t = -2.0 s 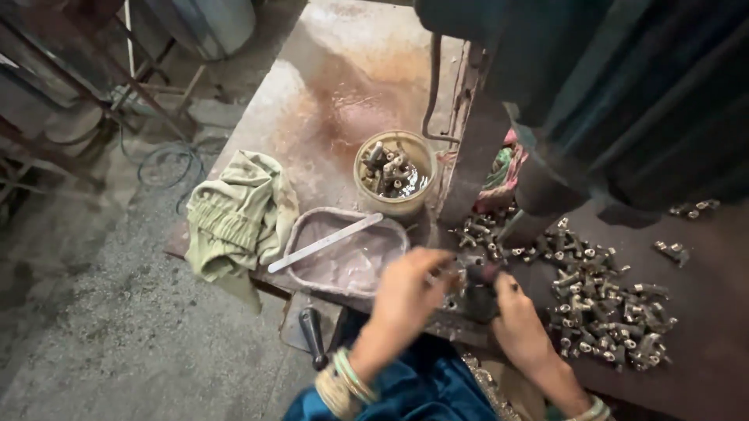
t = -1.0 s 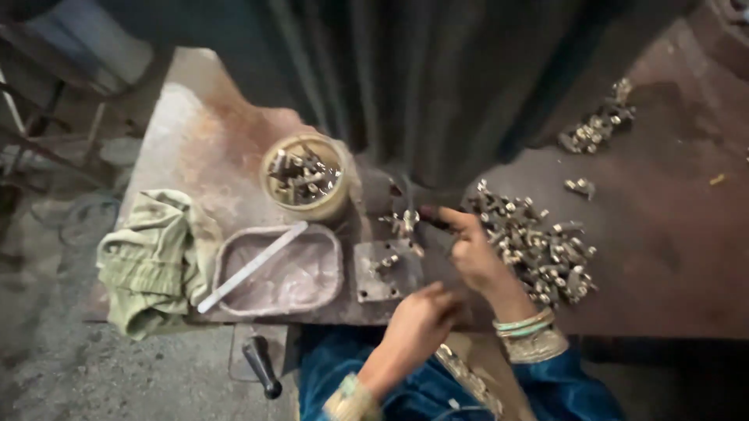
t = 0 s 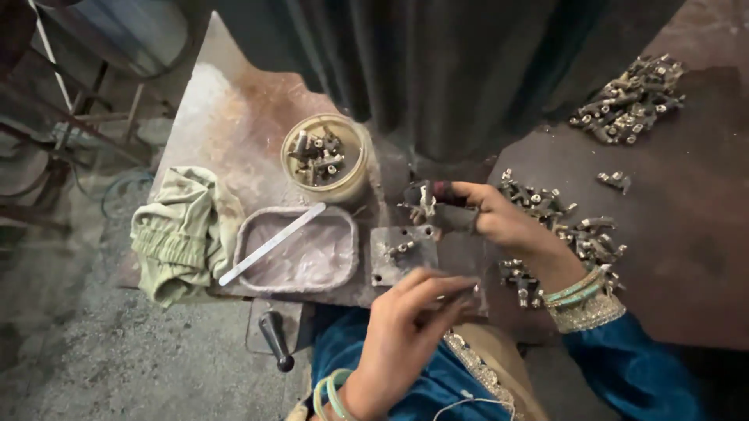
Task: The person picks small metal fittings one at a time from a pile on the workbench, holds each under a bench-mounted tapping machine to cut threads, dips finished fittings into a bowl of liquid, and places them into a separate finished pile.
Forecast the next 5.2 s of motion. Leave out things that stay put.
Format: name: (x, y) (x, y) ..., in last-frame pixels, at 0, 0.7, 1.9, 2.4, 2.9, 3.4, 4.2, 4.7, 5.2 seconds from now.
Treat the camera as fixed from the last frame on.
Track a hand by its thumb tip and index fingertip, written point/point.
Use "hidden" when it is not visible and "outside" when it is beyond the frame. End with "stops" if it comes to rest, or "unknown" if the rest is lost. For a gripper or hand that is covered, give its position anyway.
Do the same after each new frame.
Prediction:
small metal valve fitting: (426, 202) (430, 200) (435, 208) (435, 205) (432, 205) (433, 212) (372, 227) hidden hidden
small metal valve fitting: (468, 292) (406, 267) (406, 267) (406, 267) (406, 267) (406, 267) (402, 271) (424, 215) (412, 210)
thin metal valve pin: hidden hidden (342, 250) (387, 288) hidden hidden hidden hidden hidden
left hand: (458, 307)/(464, 291) (475, 250)/(479, 246) (334, 258)/(335, 248) (391, 299)/(387, 285) (386, 271)/(390, 238) (378, 276)/(371, 252) (362, 239)/(355, 216) (418, 235)/(412, 209) (499, 262)/(490, 256)
right hand: (448, 219)/(424, 198) (451, 221)/(428, 201) (443, 237)/(433, 209) (445, 235)/(436, 201) (452, 241)/(446, 207) (441, 237)/(433, 214) (460, 292)/(432, 266) (449, 249)/(437, 210) (449, 241)/(451, 214)

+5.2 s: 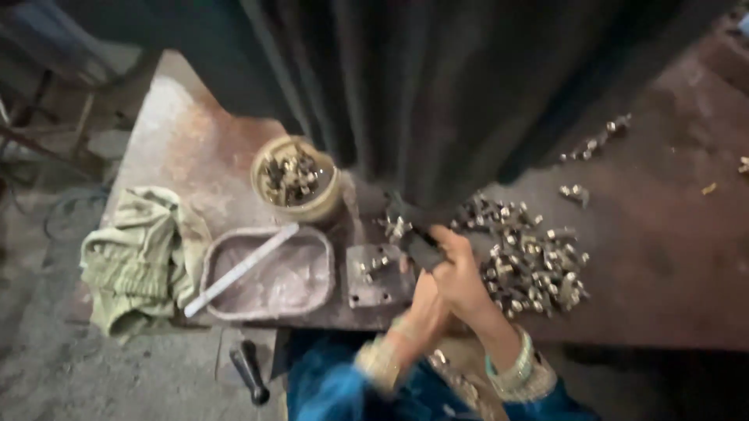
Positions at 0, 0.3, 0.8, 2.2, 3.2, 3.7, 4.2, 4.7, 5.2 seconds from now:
small metal valve fitting: (398, 227) (406, 240) (409, 223) (398, 236) (377, 245) (377, 246) (380, 246) (384, 238) (383, 239)
small metal valve fitting: hidden hidden (458, 298) (389, 286) stops
thin metal valve pin: hidden hidden hidden hidden (336, 277) (381, 302) hidden hidden hidden
left hand: (485, 277)/(475, 271) (469, 256)/(482, 232) (437, 318)/(444, 287) (450, 329)/(454, 311) (327, 294)/(327, 284) (383, 315)/(377, 305) (377, 280)/(370, 254) (366, 299)/(359, 275) (359, 291)/(350, 263)
right hand: (434, 257)/(436, 230) (426, 260)/(422, 223) (424, 240)/(402, 224) (455, 253)/(445, 218) (428, 255)/(418, 225) (425, 255)/(411, 227) (428, 263)/(409, 234) (421, 250)/(407, 232) (418, 252)/(408, 233)

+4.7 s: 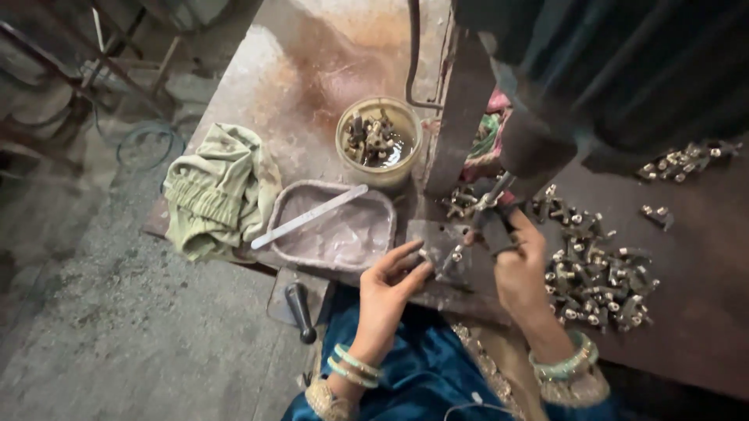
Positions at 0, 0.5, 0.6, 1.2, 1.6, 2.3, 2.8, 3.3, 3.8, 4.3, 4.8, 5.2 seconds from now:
small metal valve fitting: (486, 202) (481, 208) (460, 212) (428, 224) (435, 266) hidden hidden hidden hidden hidden hidden hidden
small metal valve fitting: (452, 258) (452, 258) (450, 260) (443, 271) (461, 240) (464, 212) (471, 210) (485, 200) (489, 208) (476, 191) (491, 197) (482, 207)
small metal valve fitting: hidden hidden hidden hidden hidden hidden hidden (508, 280) (459, 241) (453, 247) stops
left hand: (425, 269)/(419, 244) (428, 257)/(422, 228) (446, 228)/(429, 184) (424, 236)/(420, 207) (467, 255)/(461, 227) (504, 233)/(487, 228) (511, 284)/(511, 266) (485, 291)/(504, 267) (456, 266)/(469, 240) (503, 305)/(517, 293) (378, 242)/(381, 234) (382, 249)/(385, 242)
right hand: (491, 230)/(480, 209) (485, 232)/(478, 211) (490, 234)/(488, 200) (498, 295)/(476, 266) (478, 266)/(476, 225) (486, 242)/(473, 216) (482, 233)/(470, 200) (495, 221)/(473, 199) (498, 223)/(476, 199) (512, 233)/(511, 193) (489, 223)/(482, 200) (490, 240)/(484, 202)

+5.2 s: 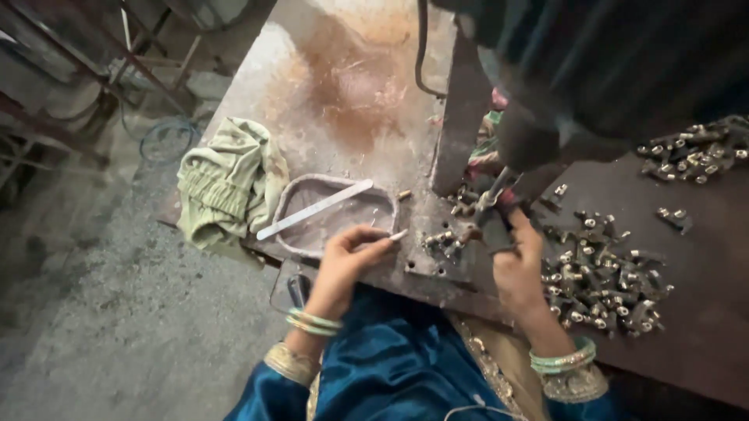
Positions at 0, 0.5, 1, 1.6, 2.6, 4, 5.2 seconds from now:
small metal valve fitting: (486, 201) (492, 197) (489, 197) (491, 196) (432, 264) hidden (387, 166)
small metal valve fitting: (452, 247) (452, 247) (452, 247) (452, 247) (466, 247) (486, 208) (484, 197)
thin metal valve pin: (398, 236) (439, 256) hidden hidden hidden hidden hidden
left hand: (385, 241)/(389, 234) (439, 270)/(435, 256) (438, 242)/(441, 221) (425, 266)/(422, 242) (427, 260)/(431, 248) (406, 200)/(414, 182) (478, 286)/(505, 264)
right hand: (494, 236)/(488, 197) (503, 236)/(492, 194) (498, 236)/(489, 194) (498, 236)/(486, 201) (507, 294)/(495, 260) (488, 239)/(482, 226) (505, 226)/(483, 199)

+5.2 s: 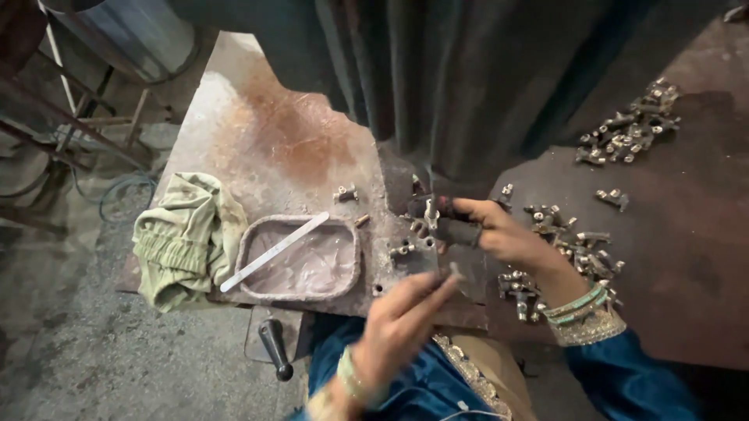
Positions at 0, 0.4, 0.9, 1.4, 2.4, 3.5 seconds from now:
small metal valve fitting: (453, 275) (406, 254) (395, 273) stops
left hand: (433, 302)/(451, 278) (401, 286)/(405, 259) (478, 266)/(478, 266) (327, 270)/(327, 263) (385, 305)/(382, 295) (378, 288)/(370, 263)
right hand: (453, 239)/(430, 217) (452, 239)/(425, 215) (459, 236)/(439, 203) (450, 249)/(444, 217) (446, 251)/(434, 216) (444, 256)/(431, 224)

